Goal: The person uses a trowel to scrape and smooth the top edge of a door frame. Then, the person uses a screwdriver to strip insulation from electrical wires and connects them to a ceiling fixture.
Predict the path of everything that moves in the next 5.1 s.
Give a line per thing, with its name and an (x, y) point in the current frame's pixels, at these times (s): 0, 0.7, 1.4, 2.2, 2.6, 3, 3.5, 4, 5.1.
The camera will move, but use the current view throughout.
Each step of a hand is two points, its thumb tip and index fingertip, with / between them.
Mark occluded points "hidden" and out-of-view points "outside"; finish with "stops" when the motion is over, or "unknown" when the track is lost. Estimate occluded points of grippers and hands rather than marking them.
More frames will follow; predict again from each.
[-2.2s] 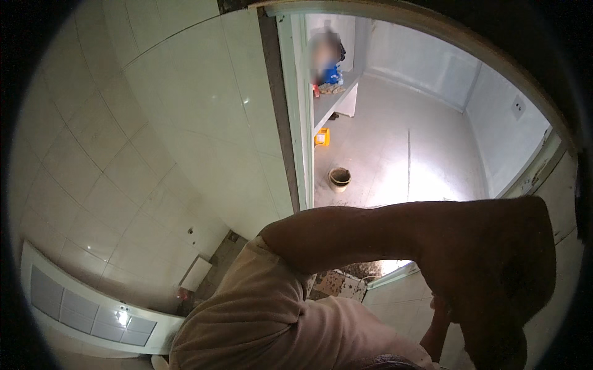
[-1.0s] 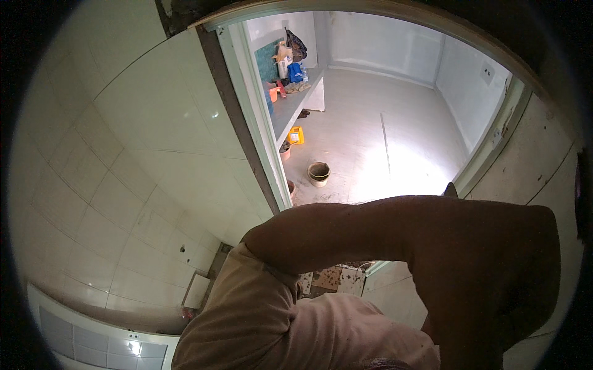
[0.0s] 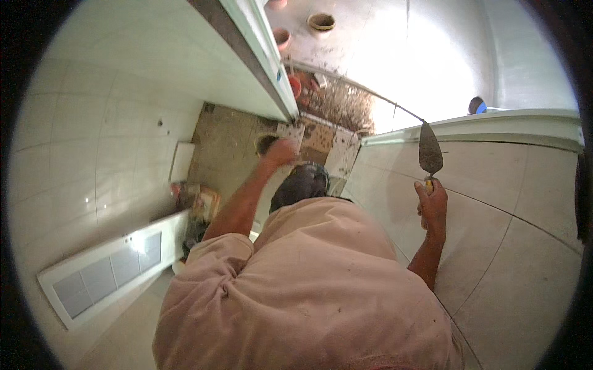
pointed trowel with wooden handle: (430, 155) (406, 174) (391, 163) (316, 156) (281, 135) (213, 130) (199, 169) (210, 209) (231, 213)
left hand: (294, 158)/(297, 148) (267, 215)/(260, 218) (251, 193)/(252, 194) (230, 229)/(234, 229) (227, 216)/(223, 216) (236, 244)/(239, 243) (211, 210)/(214, 209) (237, 211)/(241, 213) (229, 201)/(235, 202)
right hand: (418, 183)/(424, 182) (402, 196)/(407, 200) (388, 186)/(392, 187) (322, 167)/(324, 169) (292, 143)/(295, 141) (219, 134)/(223, 132) (203, 167)/(205, 163) (211, 204)/(210, 201) (201, 228)/(201, 229)

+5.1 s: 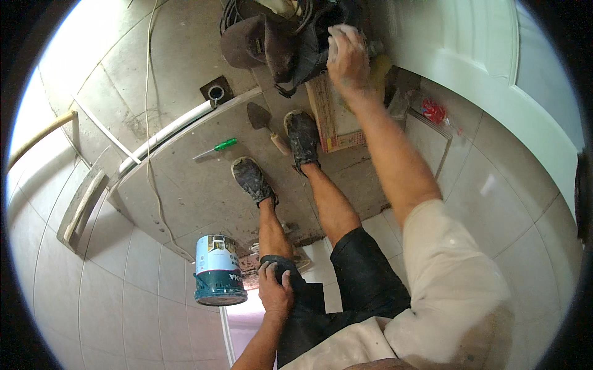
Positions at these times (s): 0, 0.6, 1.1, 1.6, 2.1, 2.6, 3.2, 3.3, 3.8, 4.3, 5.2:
green-handled screwdriver: (217, 148) (217, 148) (217, 148) (217, 148) (217, 148) (217, 148) (217, 148) (217, 148) (213, 145) (164, 113) (82, 152)
thin tangled wire: hidden hidden hidden hidden hidden hidden hidden hidden (154, 108) (154, 108) (74, 136)
small metal nail: hidden hidden hidden hidden (345, 21) (306, 97) (262, 198) (250, 216) (284, 287) (267, 292) hidden
left hand: (287, 273)/(274, 265) (287, 273)/(274, 265) (287, 273)/(275, 264) (288, 272)/(277, 265) (286, 272)/(276, 264) (280, 210)/(278, 198) (254, 197)/(262, 196) (244, 212)/(252, 214) (288, 282)/(283, 285) (269, 290)/(263, 286) (246, 291)/(243, 284)
right hand: (333, 39)/(331, 30) (330, 27)/(332, 26) (330, 19)/(335, 22) (332, 22)/(337, 21) (345, 16)/(348, 16) (306, 140)/(306, 133) (267, 199)/(263, 189) (252, 185)/(247, 175) (225, 138)/(224, 134) (167, 123)/(173, 117) (79, 153)/(85, 152)

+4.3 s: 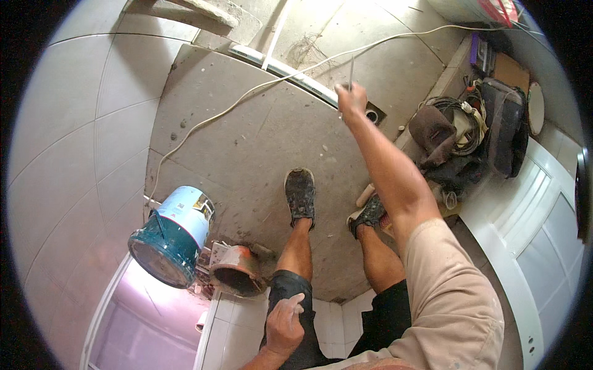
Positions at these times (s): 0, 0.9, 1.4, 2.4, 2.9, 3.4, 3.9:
green-handled screwdriver: (351, 81) (378, 12) hidden hidden hidden hidden hidden
thin tangled wire: (304, 46) outside hidden hidden hidden hidden hidden
left hand: (296, 308)/(300, 300) (294, 294)/(299, 285) unknown
right hand: (336, 87)/(340, 89) (360, 2)/(358, 9) unknown

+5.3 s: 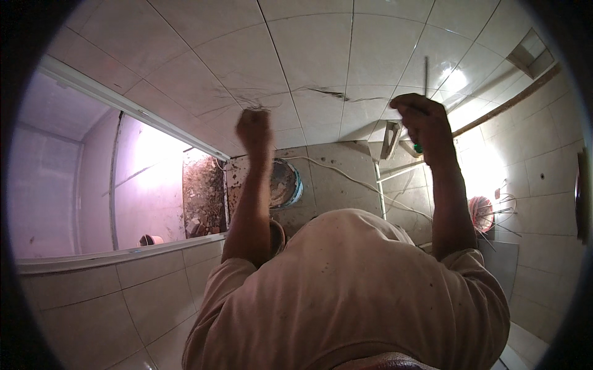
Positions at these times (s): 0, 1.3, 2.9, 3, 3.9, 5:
green-handled screwdriver: (424, 104) (422, 36) (343, 171) (350, 177) (338, 156) (340, 195)
thin tangled wire: (320, 92) hidden (301, 151) (303, 156) (311, 166) (312, 180)
left hand: (264, 113)/(260, 118) (323, 69)/(324, 54) (280, 158)/(284, 143) (286, 165)/(291, 148) (295, 171)/(297, 171) (299, 187)/(302, 184)
right hand: (400, 108)/(393, 104) (412, 58)/(407, 62) (340, 153)/(333, 153) (344, 150)/(335, 151) (335, 155)/(336, 161) (334, 171)/(342, 172)

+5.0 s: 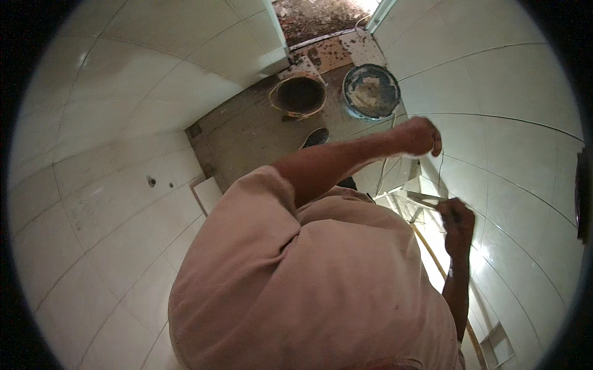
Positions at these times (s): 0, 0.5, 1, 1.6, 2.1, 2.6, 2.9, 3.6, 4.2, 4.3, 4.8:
green-handled screwdriver: (430, 205) hidden hidden (471, 228) (476, 250) (479, 269) (486, 265) (489, 261) (443, 269) (481, 270) (492, 256)
thin tangled wire: (440, 171) hidden hidden hidden hidden (495, 243) (483, 249) (490, 230) (516, 180) (498, 202) (514, 222)
left hand: (430, 156)/(432, 157) (435, 134)/(442, 131) (485, 183)/(478, 181) (463, 203)/(459, 197) (481, 197)/(471, 184) (459, 123)/(453, 118) (326, 89)/(322, 93) (493, 175)/(487, 198) (511, 207)/(500, 197) (498, 212)/(491, 201) (471, 231)/(479, 219)
right hand: (456, 199)/(453, 205) (446, 186)/(443, 180) (456, 204)/(460, 195) (460, 220)/(459, 217) (465, 216)/(465, 216) (484, 259)/(481, 254) (498, 257)/(497, 253) (504, 279)/(501, 279) (451, 251)/(444, 255) (484, 252)/(477, 250) (496, 235)/(493, 228)

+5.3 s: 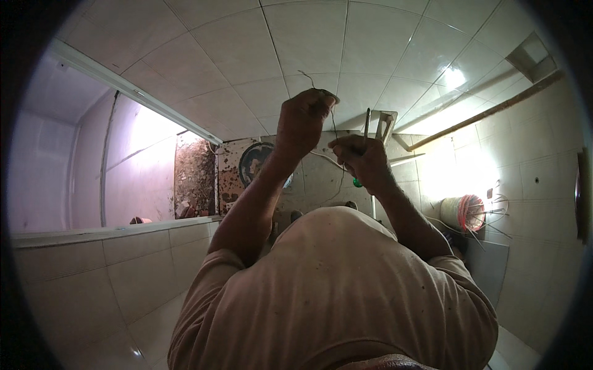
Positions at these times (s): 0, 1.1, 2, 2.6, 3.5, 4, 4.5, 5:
green-handled screwdriver: (364, 143) (370, 129) (382, 106) (368, 152) (379, 162) (383, 166) (375, 194) (399, 178)
thin tangled wire: (334, 122) (330, 120) (346, 139) (301, 95) (327, 116) (352, 138) (361, 155) (306, 62)
left hand: (329, 99)/(334, 102) (315, 87)/(318, 90) (344, 111)/(344, 114) (299, 87)/(302, 82) (290, 98)/(287, 87) (334, 99)/(329, 98) (361, 111)/(362, 110) (355, 66)/(353, 63)
right hand: (338, 149)/(333, 147) (343, 140)/(340, 139) (355, 102)/(357, 109) (349, 146)/(345, 151) (354, 145)/(358, 147) (371, 174)/(370, 169) (373, 201)/(374, 197) (407, 164)/(402, 160)

